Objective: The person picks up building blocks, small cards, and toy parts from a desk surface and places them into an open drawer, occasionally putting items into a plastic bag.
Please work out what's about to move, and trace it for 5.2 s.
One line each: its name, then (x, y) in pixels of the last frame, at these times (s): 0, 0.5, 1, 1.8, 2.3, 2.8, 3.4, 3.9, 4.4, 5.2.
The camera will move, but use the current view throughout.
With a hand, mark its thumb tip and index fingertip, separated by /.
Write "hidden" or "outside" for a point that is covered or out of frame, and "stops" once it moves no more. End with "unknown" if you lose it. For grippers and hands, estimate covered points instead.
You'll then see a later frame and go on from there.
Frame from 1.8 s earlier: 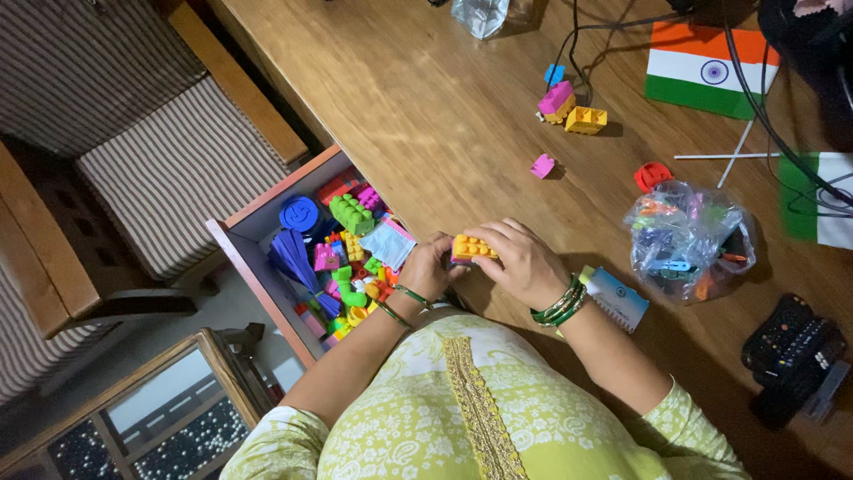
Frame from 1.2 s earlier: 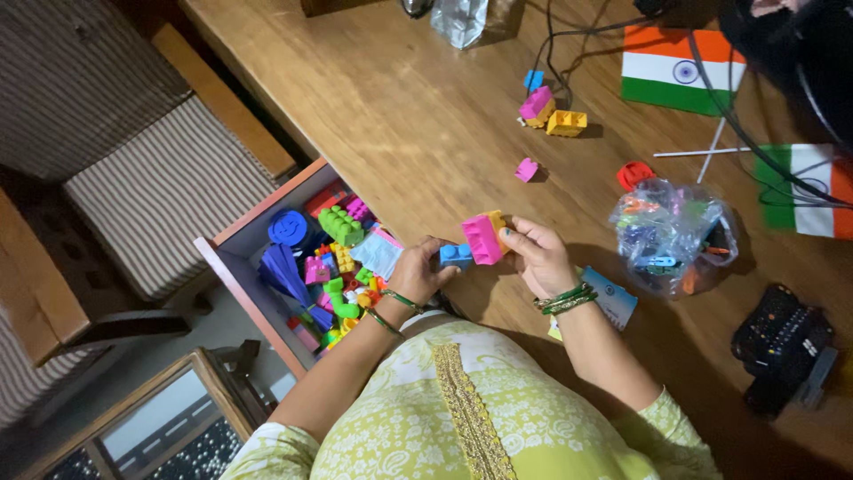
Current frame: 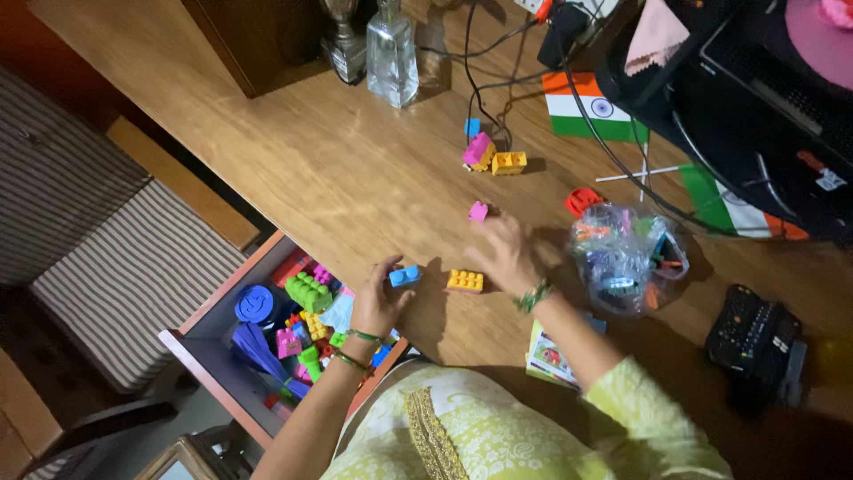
pink and yellow block stack: (478, 151) (478, 150) (493, 205) (479, 297) (483, 263) (475, 268) (474, 271) stops
yellow building block: (509, 163) (509, 163) (509, 163) (509, 163) (509, 163) (509, 163) (509, 163) (509, 163) (509, 163) (504, 209)
left hand: (411, 294)/(399, 258) (412, 302)/(382, 249) (414, 294)/(406, 259) (470, 313)/(456, 282) (465, 307)/(447, 259) (463, 285)/(454, 261) (463, 284)/(456, 262) (463, 287)/(454, 264) stops
right hand: (468, 251)/(475, 227) (472, 171)/(491, 128) (506, 208)/(503, 186) (482, 298)/(475, 272) (490, 274)/(494, 248) (485, 278)/(484, 255) (484, 280)/(480, 258) (481, 281)/(479, 261) (492, 187)/(499, 173) (513, 203)/(520, 188)

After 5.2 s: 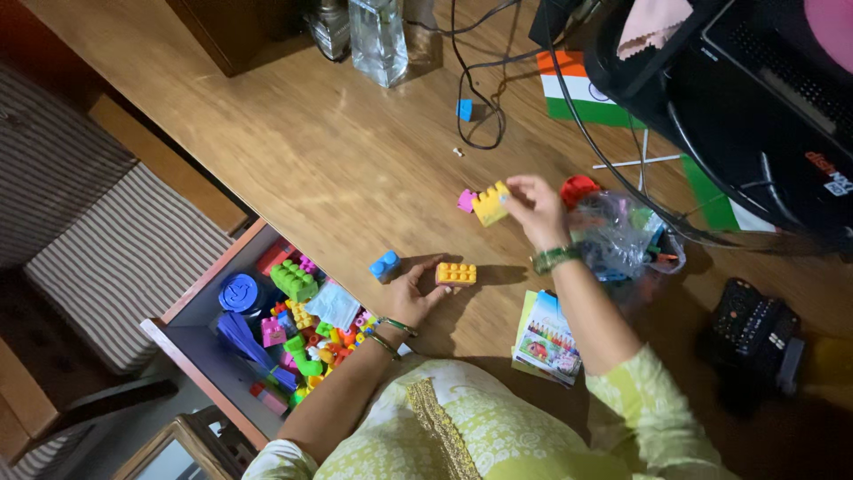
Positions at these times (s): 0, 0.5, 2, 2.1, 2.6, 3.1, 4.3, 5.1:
yellow building block: (492, 203) (491, 245) (462, 269) (464, 269) (466, 275) (460, 276) (466, 277) (468, 280)
small pink block: (467, 200) (467, 200) (467, 200) (467, 200) (467, 200) (466, 201) (458, 137) hidden
right hand: (502, 196)/(509, 180) (504, 257)/(502, 234) (475, 283)/(470, 256) (475, 283)/(470, 257) (468, 290)/(466, 261) (465, 204)/(461, 182) (445, 137)/(447, 137) (465, 104)/(465, 111)

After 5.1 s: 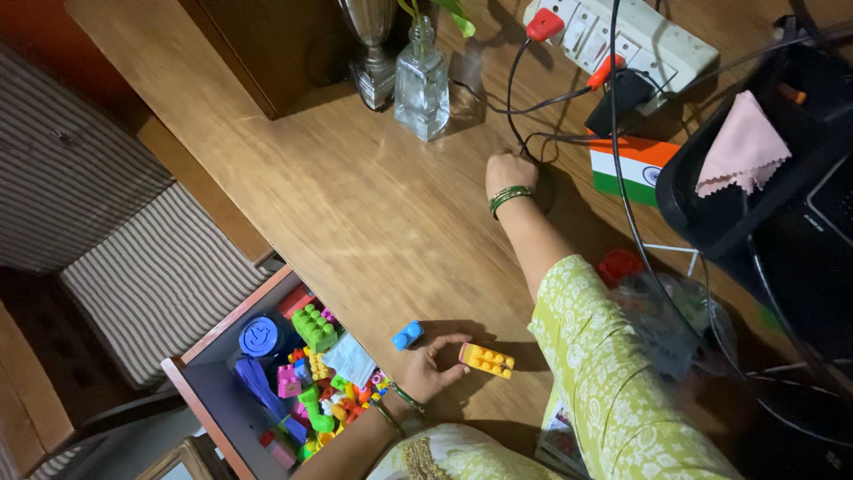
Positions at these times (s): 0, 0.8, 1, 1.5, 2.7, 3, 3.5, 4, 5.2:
yellow and pink block stack: (477, 361) (478, 363) (472, 370) (444, 434) (330, 409) (337, 400) (329, 400) (302, 404) (302, 404)
pink and yellow block stack: (482, 361) (482, 363) (478, 369) (448, 419) (335, 391) (343, 384) (338, 390) (313, 396) (313, 396)
yellow building block: (489, 359) (487, 360) (485, 366) (451, 400) (338, 376) (348, 371) (347, 382) (323, 388) (323, 388)
small pink block: hidden (514, 315) (533, 353) (510, 412) (430, 471) outside outside hidden (376, 398)
small blue block: hidden (495, 277) (520, 310) (491, 368) (409, 429) (400, 439) (381, 444) (330, 438) (328, 412)
left hand: (468, 372)/(468, 340) (470, 369)/(469, 344) (465, 375)/(468, 351) (435, 417)/(445, 394) (330, 385)/(330, 377) (340, 378)/(338, 369) (333, 384)/(337, 364) (339, 399)/(356, 397) (334, 382)/(352, 384)
right hand: (502, 163)/(501, 169) (505, 284)/(501, 282) (530, 320)/(526, 321) (505, 378)/(502, 374) (421, 437)/(420, 427) (413, 445)/(411, 437) (394, 449)/(395, 448) (342, 438)/(347, 425) (374, 372)/(366, 374)

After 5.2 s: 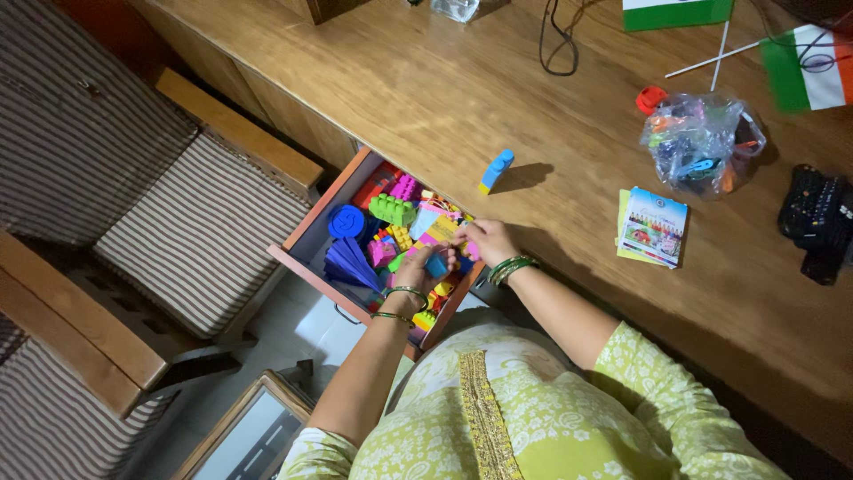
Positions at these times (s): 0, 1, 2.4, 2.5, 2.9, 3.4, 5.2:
small pink block: (472, 249) hidden hidden hidden hidden hidden (463, 271)
blue and yellow block stack: (496, 171) (496, 171) (481, 191) (493, 199) (530, 205) (560, 179) (554, 183)
left hand: (431, 245)/(446, 246) (435, 296)/(426, 286) (474, 249)/(457, 204) (494, 246)/(474, 198) (527, 225)/(518, 203) (549, 200)/(538, 183) (850, 312)/outside
right hand: (466, 226)/(458, 233) (454, 284)/(434, 274) (473, 204)/(495, 176) (482, 211)/(499, 191) (552, 196)/(550, 186) (604, 112)/(616, 90) (541, 132)/(530, 104)

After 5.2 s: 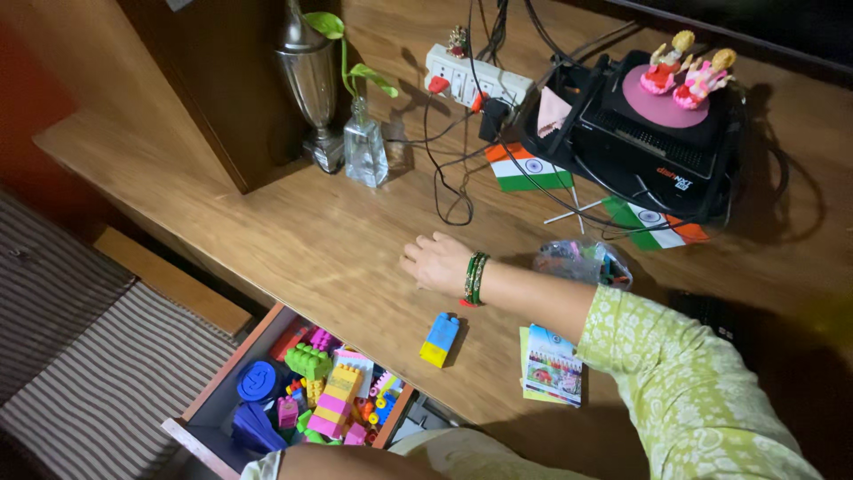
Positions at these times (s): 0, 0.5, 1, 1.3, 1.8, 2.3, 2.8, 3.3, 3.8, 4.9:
red round toy cup: (469, 301) (469, 301) (469, 301) (459, 290) (457, 283) (395, 325) (351, 372) (327, 389) (309, 427) (304, 430)
right hand: (421, 288)/(408, 265) (446, 275)/(440, 255) (482, 263)/(481, 251) (466, 308)/(468, 283) (457, 298)/(457, 269) (403, 350)/(396, 312) (355, 401)/(346, 343) (347, 412)/(339, 363) (357, 422)/(348, 390) (439, 345)/(457, 294)

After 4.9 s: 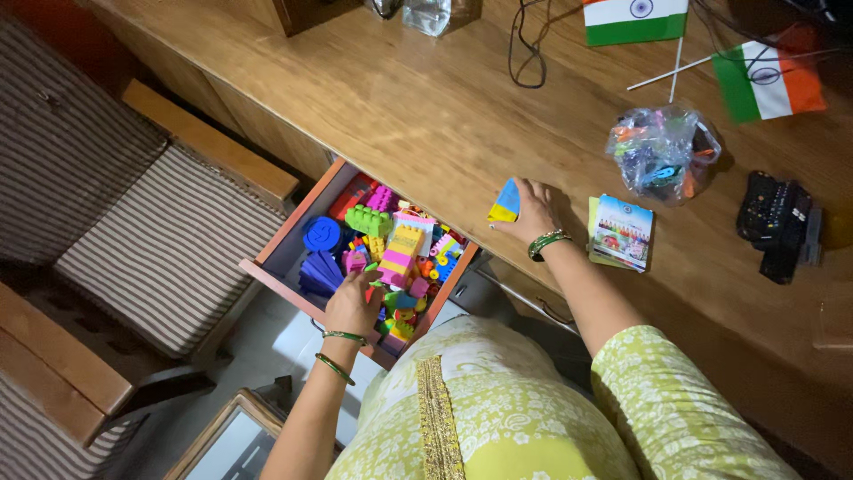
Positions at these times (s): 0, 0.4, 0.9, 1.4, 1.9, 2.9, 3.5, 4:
blue and yellow block stack: (505, 203) (442, 252) (406, 257) (445, 245) (446, 264) hidden hidden hidden
left hand: (381, 291)/(377, 276) (418, 282)/(413, 265) (404, 272)/(391, 256) (438, 250)/(430, 237) (441, 245)/(441, 229) (558, 254)/(548, 232) (582, 247)/(570, 239) (594, 250)/(589, 250)
right hand: (495, 228)/(517, 176) (443, 282)/(453, 222) (422, 292)/(422, 245) (455, 293)/(448, 270) (474, 306)/(467, 285) (625, 249)/(641, 238) (614, 254)/(620, 240) (621, 258)/(621, 243)

